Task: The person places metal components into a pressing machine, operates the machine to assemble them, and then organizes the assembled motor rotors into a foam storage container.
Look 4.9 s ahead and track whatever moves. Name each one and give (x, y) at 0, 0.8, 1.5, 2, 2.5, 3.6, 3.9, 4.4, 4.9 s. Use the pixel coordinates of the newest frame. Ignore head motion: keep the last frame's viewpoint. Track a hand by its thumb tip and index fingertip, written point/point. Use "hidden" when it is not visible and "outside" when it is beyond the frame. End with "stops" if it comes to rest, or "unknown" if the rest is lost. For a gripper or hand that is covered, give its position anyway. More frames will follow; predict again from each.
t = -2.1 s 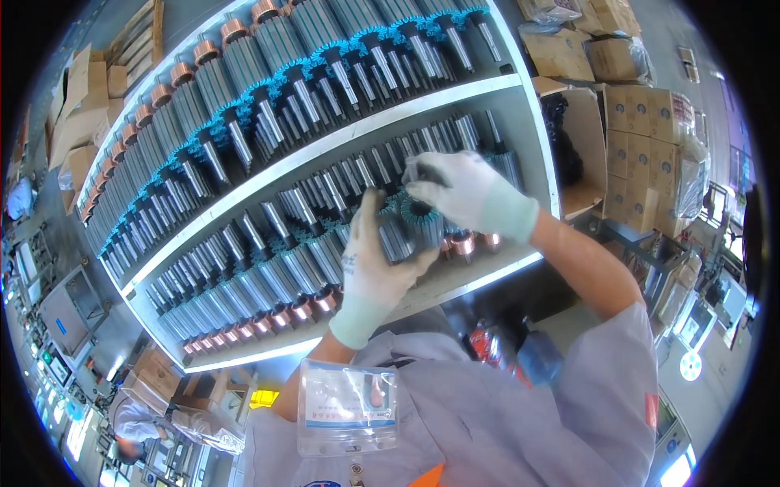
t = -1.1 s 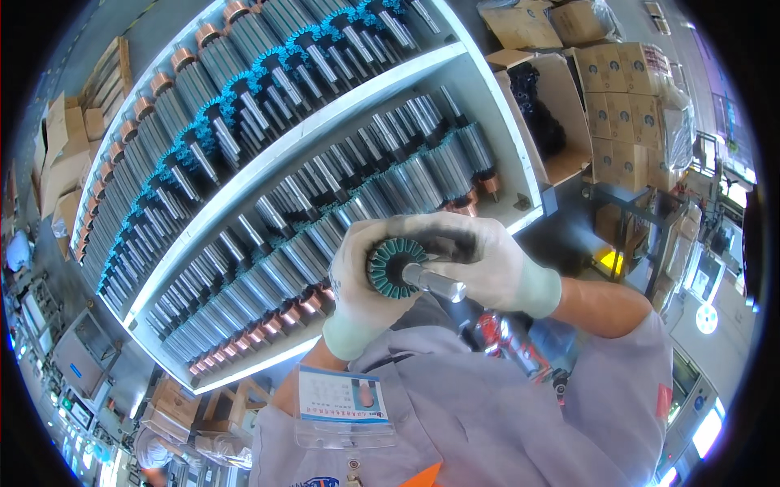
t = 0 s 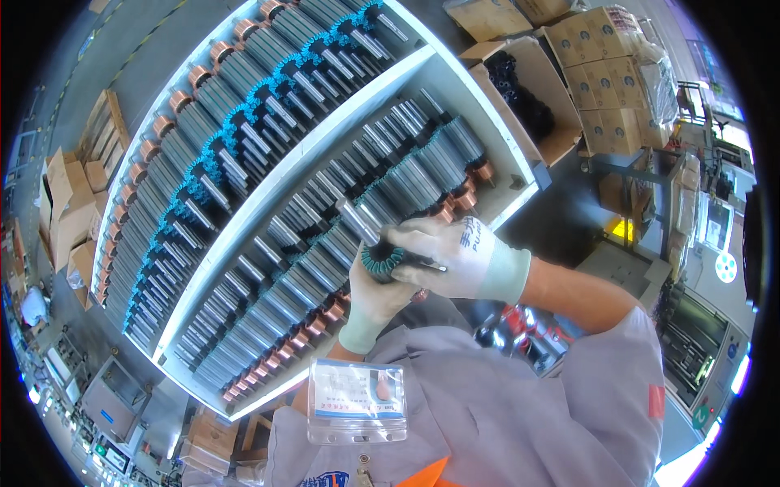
motor rotor with teal end cap: (383, 258) (375, 213) (393, 206) hidden hidden hidden hidden hidden hidden
motor rotor with black end caps: hidden hidden hidden hidden (660, 340) (660, 340) (659, 343) (668, 341) (616, 380)
copper commutator: hidden hidden hidden hidden hidden (661, 330) (676, 307) (670, 325) (655, 340)
left hand: (424, 272)/(400, 238) (374, 227)/(351, 185) (365, 225)/(342, 191) (589, 199)/(589, 179) (640, 280)/(639, 279) (656, 325)/(657, 326) (674, 302)/(672, 301) (667, 323)/(669, 323) (652, 337)/(652, 337)
right hand: (405, 278)/(391, 233) (381, 211)/(392, 172) (420, 201)/(408, 164) (565, 276)/(565, 263) (606, 293)/(604, 289) (654, 332)/(652, 334) (660, 335)/(653, 350) (671, 334)/(664, 340) (615, 373)/(607, 385)

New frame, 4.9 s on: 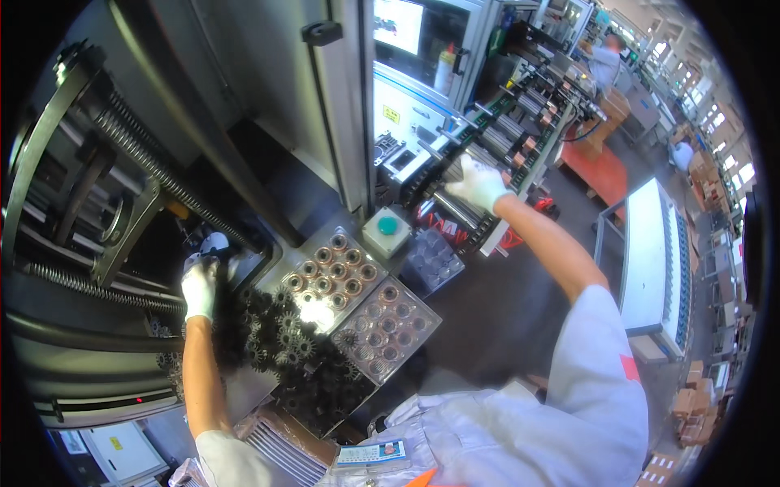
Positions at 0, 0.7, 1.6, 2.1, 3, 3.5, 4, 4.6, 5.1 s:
copper commutator: (207, 259) (215, 268) (208, 277) hidden hidden hidden hidden hidden hidden
black star-shaped end insulator: hidden hidden (340, 348) (297, 378) (175, 254) (188, 271) hidden hidden hidden
slotted steel rotor core: hidden hidden (202, 416) (204, 390) (187, 344) (164, 247) (170, 235) (188, 259) (188, 259)
black star-shaped end insulator: hidden hidden hidden hidden hidden hidden (296, 333) (301, 315) (236, 308)
left hand: (212, 263)/(208, 261) (233, 268)/(216, 264) (203, 412)/(186, 402) (220, 399)/(204, 388) (201, 354)/(179, 355) (178, 256)/(160, 247) (171, 237)/(157, 231) (214, 376)/(205, 370) (276, 439)/(263, 439)
right hand: (449, 187)/(464, 167) (436, 255)/(428, 231) (360, 337)/(349, 330) (327, 362)/(314, 358) (194, 239)/(184, 231) (288, 302)/(278, 290) (313, 341)/(292, 326) (321, 312)/(309, 312) (247, 310)/(233, 302)

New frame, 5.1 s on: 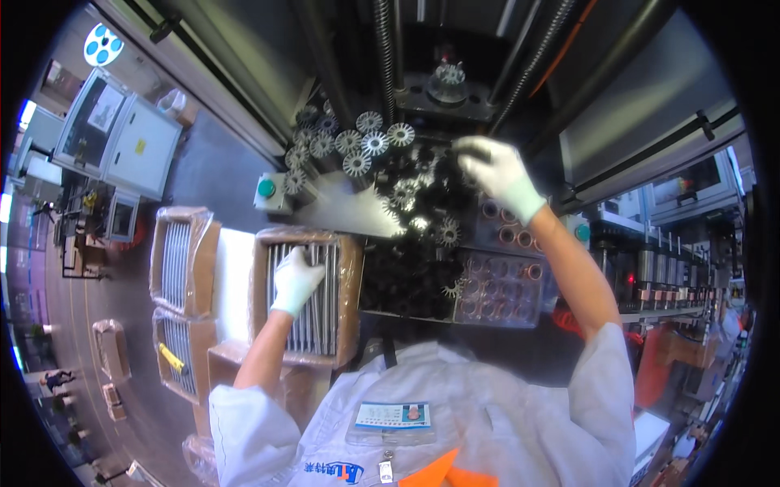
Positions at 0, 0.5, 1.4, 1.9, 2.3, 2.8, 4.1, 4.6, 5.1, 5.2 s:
copper commutator: (534, 272) (534, 272) (534, 272) (534, 272) (525, 267) (543, 260) (485, 297) (487, 323) (336, 369) (299, 388)
clear plastic tray: (498, 290) (498, 290) (498, 290) (498, 290) (501, 291) (513, 330) (537, 280) (545, 287) hidden hidden
black star-shaped end insulator: (458, 152) (455, 62) (460, 70) (460, 70) (460, 70) hidden hidden hidden hidden hidden
steel shaft: (305, 286) (291, 297) outside hidden hidden hidden hidden hidden hidden hidden
left hand: (318, 267)/(304, 255) (302, 310)/(306, 303) outside/(470, 4) (525, 180)/(532, 161) (520, 283)/(523, 272) (537, 266)/(532, 255) (483, 307)/(470, 298) (487, 336)/(477, 327) (336, 380)/(332, 368) (303, 399)/(298, 393)
right hand: (466, 164)/(458, 146) (469, 65)/(459, 56) (553, 291)/(551, 274) (614, 247)/(624, 226) (557, 280)/(568, 265) (552, 338)/(545, 334) (525, 289)/(538, 276) (537, 295)/(545, 281) (474, 347)/(467, 337) (408, 360)/(397, 345)

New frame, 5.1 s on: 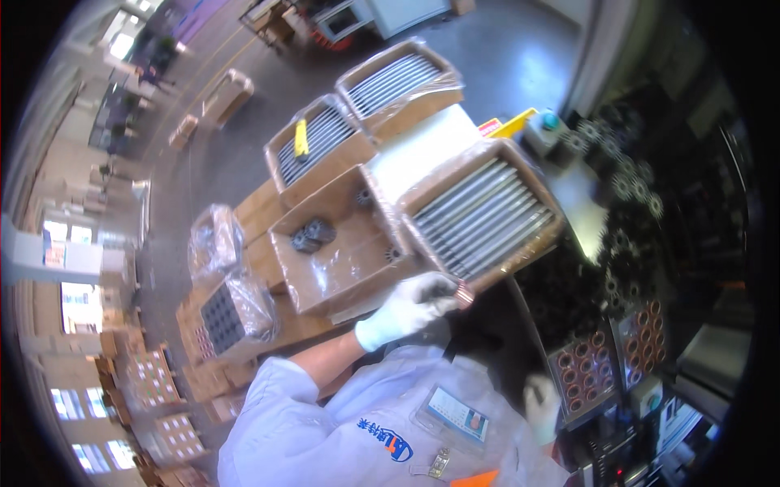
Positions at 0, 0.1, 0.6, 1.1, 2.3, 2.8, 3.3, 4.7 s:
copper commutator: (463, 296) (412, 275) (333, 277) (334, 276) (388, 263) (332, 271) (350, 276) (410, 255)
slotted steel rotor core: (364, 197) (364, 197) (379, 190) (360, 212) (581, 182) hidden hidden hidden
slotted steel rotor core: (319, 230) (319, 230) (319, 230) (319, 230) (569, 195) hidden hidden hidden
slotted steel rotor core: (303, 240) (303, 240) (303, 240) (303, 240) (303, 240) (303, 240) (303, 240) (508, 193)
left hand: (454, 303)/(457, 291) (403, 285)/(402, 276) (336, 289)/(325, 284) (340, 286)/(328, 282) (380, 271)/(382, 264) (335, 282)/(327, 277) (353, 288)/(343, 280) (405, 263)/(404, 257)
right hand: (525, 390)/(529, 379) (512, 350)/(517, 330) (388, 201)/(383, 186) (373, 218)/(371, 207) (577, 201)/(590, 184) (469, 195)/(462, 165) (390, 251)/(388, 244) (506, 210)/(512, 188)

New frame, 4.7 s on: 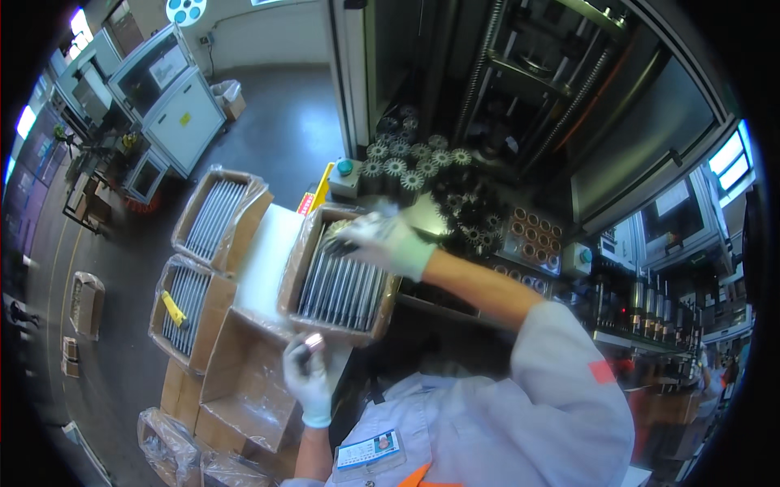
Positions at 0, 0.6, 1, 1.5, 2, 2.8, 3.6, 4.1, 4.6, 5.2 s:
copper commutator: (314, 342) (421, 253) (435, 204) (479, 141) (482, 141) (478, 141) hidden hidden hidden hidden
slotted steel rotor core: (341, 243) (391, 190) stops
motor rotor with black end caps: hidden (497, 129) (497, 129) (585, 266) (622, 296) (639, 282) stops
black star-shaped end insulator: hidden hidden hidden hidden hidden hidden (476, 201) (515, 188) (504, 117) (504, 129)
slotted steel rotor core: hidden hidden hidden hidden hidden hidden (403, 196) (415, 197) (440, 169) (501, 107)
left hand: (316, 351)/(312, 347) (418, 265)/(413, 256) (432, 211)/(429, 206) (483, 146)/(481, 141) (482, 146)/(478, 141) (476, 152)/(474, 139) (400, 212)/(403, 199) (399, 216)/(407, 199) (428, 184)/(425, 164) (500, 117)/(498, 103)
right hand: (351, 256)/(343, 238) (401, 203)/(402, 177) (482, 133)/(502, 126) (567, 278)/(582, 264) (608, 290)/(624, 294) (510, 257)/(514, 243) (474, 217)/(468, 205) (512, 201)/(506, 190) (511, 122)/(510, 111) (502, 225)/(503, 213)

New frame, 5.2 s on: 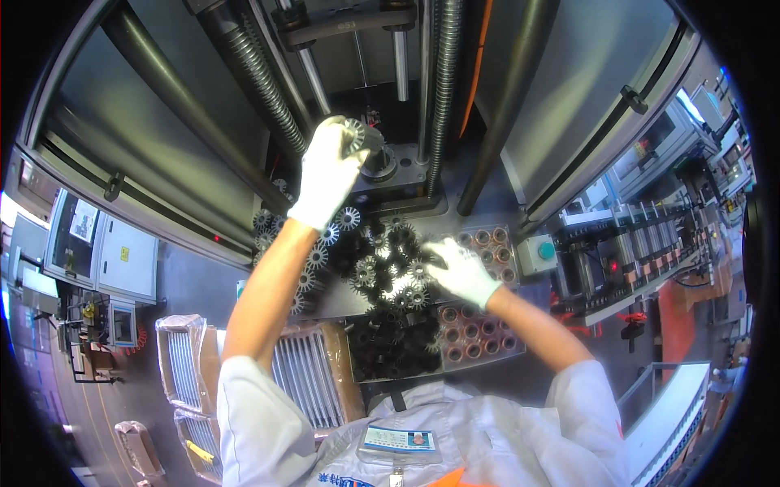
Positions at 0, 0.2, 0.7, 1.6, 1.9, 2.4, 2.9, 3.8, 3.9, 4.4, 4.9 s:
slotted steel rotor core: (358, 139) (371, 125) (374, 146) (374, 156) (374, 156) (374, 156) (374, 156) (374, 156) (374, 156) hidden hidden
black star-shaped end insulator: hidden (415, 275) (421, 276) (398, 182) (374, 141) (373, 143) (370, 144) (365, 144) (365, 144) hidden hidden
steel shaft: hidden hidden hidden (313, 383) (310, 389) (303, 258) (350, 64) hidden hidden hidden hidden
plastic-lined cardboard box: hidden hidden hidden (290, 470) (290, 470) (290, 470) hidden hidden hidden (287, 483) outside
left hand: (362, 153)/(348, 140) (368, 139)/(363, 120) (375, 174)/(363, 148) (308, 357)/(303, 346) (319, 396)/(323, 387) (325, 276)/(320, 263) (367, 71)/(361, 87) (281, 267)/(277, 245) (246, 322)/(242, 305) (277, 440)/(273, 446) outside
right hand: (428, 269)/(426, 249) (426, 285)/(421, 266) (433, 285)/(423, 273) (397, 191)/(394, 174) (384, 140)/(381, 131) (397, 153)/(379, 142) (492, 267)/(485, 254) (538, 256)/(532, 243) (544, 259)/(538, 248) (514, 262)/(504, 249) (322, 480)/(287, 479)

